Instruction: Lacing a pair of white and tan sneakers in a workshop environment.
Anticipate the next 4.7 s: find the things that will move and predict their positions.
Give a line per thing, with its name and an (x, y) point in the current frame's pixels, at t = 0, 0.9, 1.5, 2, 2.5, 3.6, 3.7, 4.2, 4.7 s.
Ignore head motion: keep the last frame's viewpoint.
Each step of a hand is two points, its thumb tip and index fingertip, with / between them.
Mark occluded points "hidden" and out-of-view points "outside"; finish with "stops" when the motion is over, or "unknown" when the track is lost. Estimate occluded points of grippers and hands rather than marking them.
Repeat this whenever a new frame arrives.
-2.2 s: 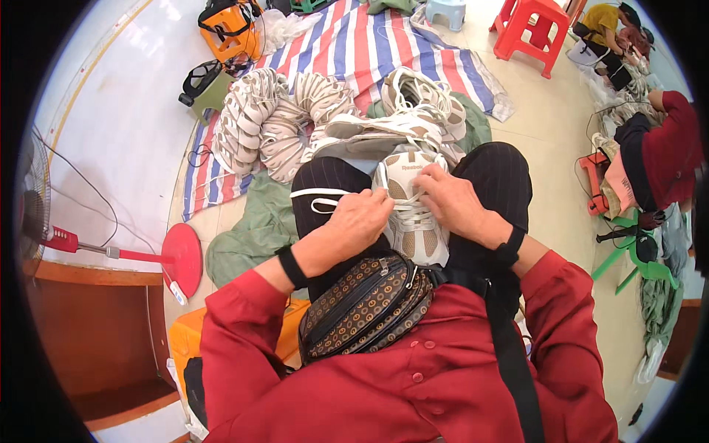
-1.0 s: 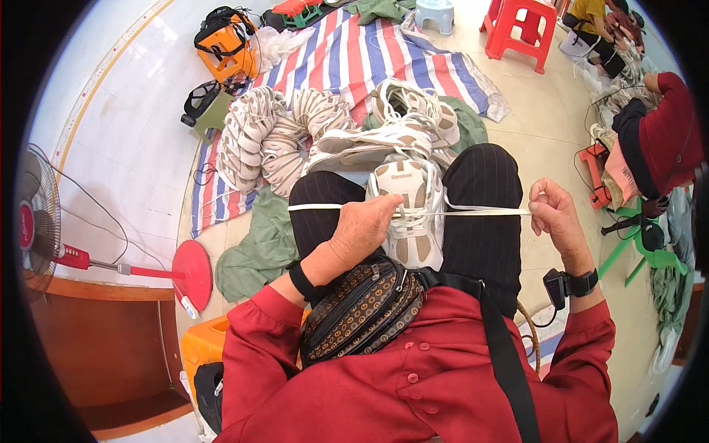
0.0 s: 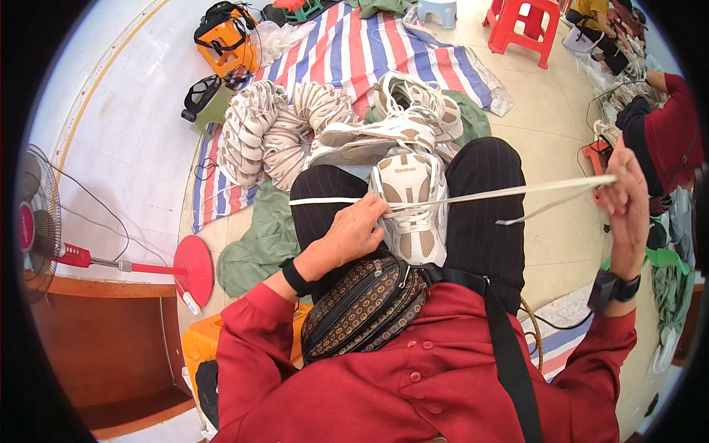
white shoelace: (427, 204) (414, 205) stops
left hand: (376, 227)/(383, 212) (376, 209)/(380, 188) (349, 213)/(348, 211) (334, 206)/(332, 206) (321, 214)/(317, 215) (242, 217)/(236, 211) (240, 214)/(234, 208) (210, 218)/(210, 215) (192, 227)/(194, 227)
right hand: (619, 165)/(620, 163) (586, 159)/(586, 153) (460, 202)/(453, 192) (454, 197)/(458, 197) (461, 193)/(464, 192) (605, 199)/(604, 198) (613, 206)/(612, 206) (626, 233)/(624, 231) (623, 243)/(622, 237)

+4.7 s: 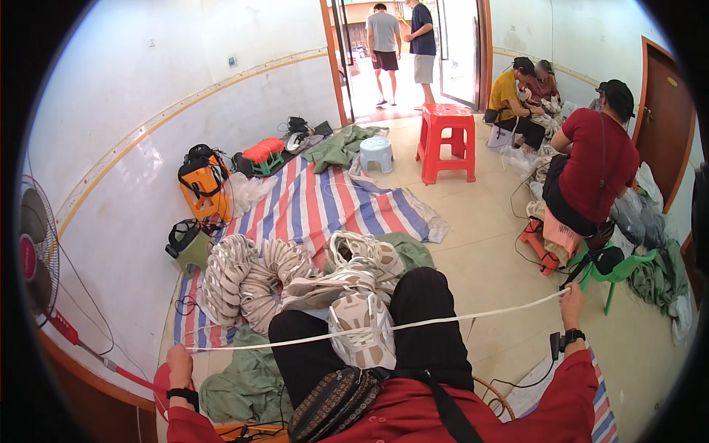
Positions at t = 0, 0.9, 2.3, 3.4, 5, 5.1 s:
left hand: (182, 350)/(182, 351) (163, 355)/(162, 351) (337, 334)/(339, 329) (340, 332)/(344, 323) (345, 340)/(343, 340) (344, 341)/(342, 341)
right hand: (569, 290)/(567, 286) (393, 309)/(393, 309) (385, 320)/(386, 318) (385, 318)/(384, 316) (381, 326)/(381, 326) (380, 326)/(382, 325)

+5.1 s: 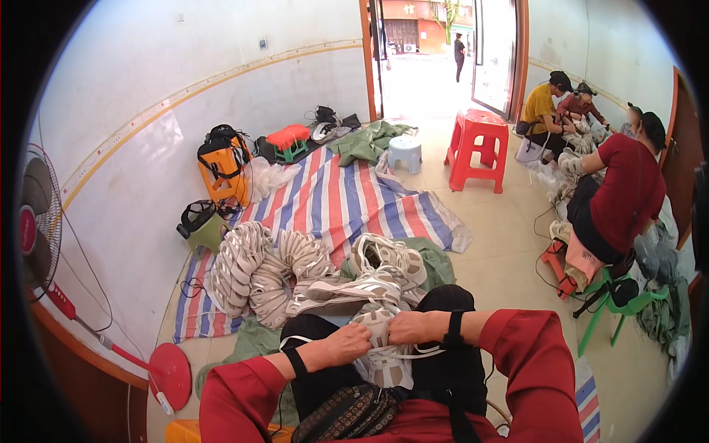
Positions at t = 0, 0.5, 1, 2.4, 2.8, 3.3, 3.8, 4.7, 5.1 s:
white shoelace: (388, 352) (386, 354) (386, 349) (382, 341) (383, 342) (378, 341) (373, 343) (375, 343) (381, 342)
left hand: (361, 351)/(359, 350) (365, 350)/(360, 349) (361, 349)/(356, 346) (349, 302)/(351, 296) (342, 328)/(343, 327) (312, 343)/(311, 347) (250, 336)/(247, 341) (351, 359)/(350, 350) (365, 353)/(364, 343)
right hand: (400, 338)/(401, 337) (395, 340)/(396, 337) (378, 331)/(380, 329) (420, 355)/(418, 352) (434, 356)/(438, 354) (419, 323)/(417, 329) (402, 348)/(404, 348) (401, 349)/(401, 341) (398, 331)/(401, 326)

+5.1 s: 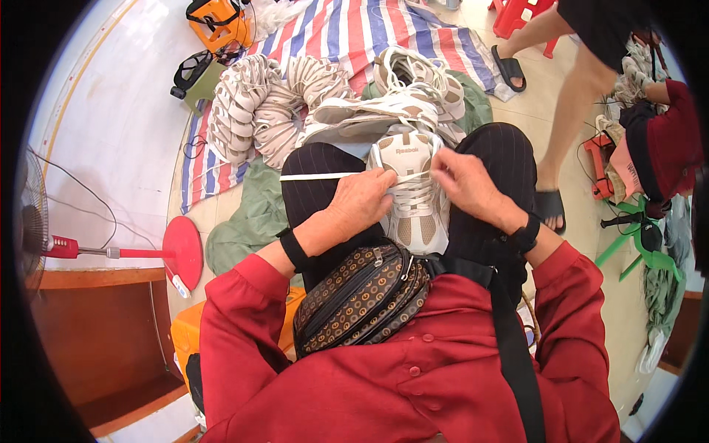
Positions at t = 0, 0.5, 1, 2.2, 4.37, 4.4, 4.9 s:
left hand: (388, 199)/(387, 186) (379, 179)/(383, 173) (357, 177)/(360, 167) (359, 198)/(360, 188) (388, 196)/(393, 186) (389, 197)/(394, 187) (396, 190)/(399, 181)
right hand: (434, 174)/(438, 167) (441, 193)/(433, 183) (437, 187)/(429, 177) (432, 173)/(435, 170) (443, 169)/(444, 165) (442, 169)/(444, 166) (455, 171)/(458, 170)

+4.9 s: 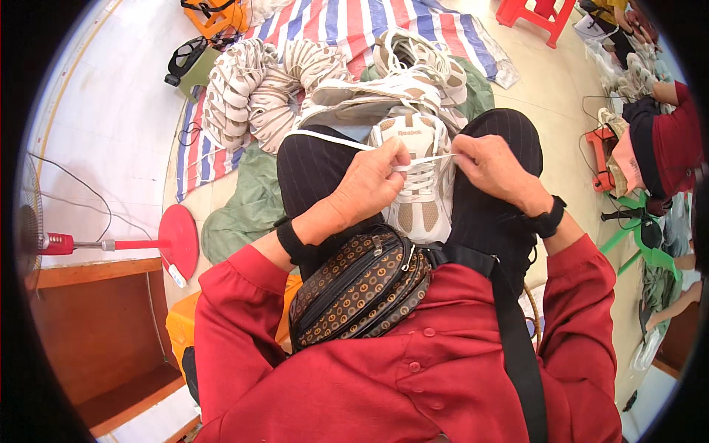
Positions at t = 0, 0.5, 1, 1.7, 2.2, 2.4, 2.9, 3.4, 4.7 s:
white shoelace: (419, 165) (427, 161) (422, 160) (418, 161) (413, 165) (407, 162) (326, 205) (416, 197) (463, 169)
left hand: (397, 174)/(401, 165) (385, 186)/(394, 173) (371, 164)/(381, 146) (319, 169)/(321, 169) (256, 164)/(262, 158) (205, 146)/(208, 138) (237, 170)/(254, 134) (315, 180)/(326, 160) (381, 203)/(415, 162)
right hand: (459, 155)/(462, 154) (555, 143)/(559, 143) (588, 137)/(593, 140) (581, 147)/(586, 151) (602, 169)/(601, 169) (590, 186)/(589, 173) (370, 214)/(352, 149) (471, 237)/(463, 223) (420, 193)/(416, 182)

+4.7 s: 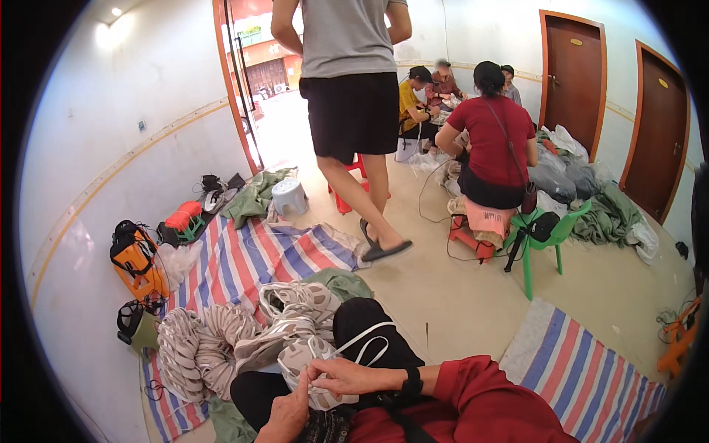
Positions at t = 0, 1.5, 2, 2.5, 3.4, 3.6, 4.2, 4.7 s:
white shoelace: (332, 357) (320, 370) (319, 374) (322, 375) (320, 376) (320, 377) (323, 371) (317, 368)
left hand: (303, 399)/(302, 369) (289, 367)/(283, 354) (293, 362)/(286, 347) (298, 364)/(292, 350) (299, 364)/(293, 351) (296, 366)/(287, 352) (309, 368)/(305, 366) (282, 383)/(277, 380)
right hand: (314, 383)/(310, 378) (333, 364)/(332, 361) (326, 357)/(328, 355) (328, 360)/(330, 358) (322, 361)/(319, 361) (326, 359)/(326, 357) (322, 363)/(322, 361) (319, 354)/(317, 353)

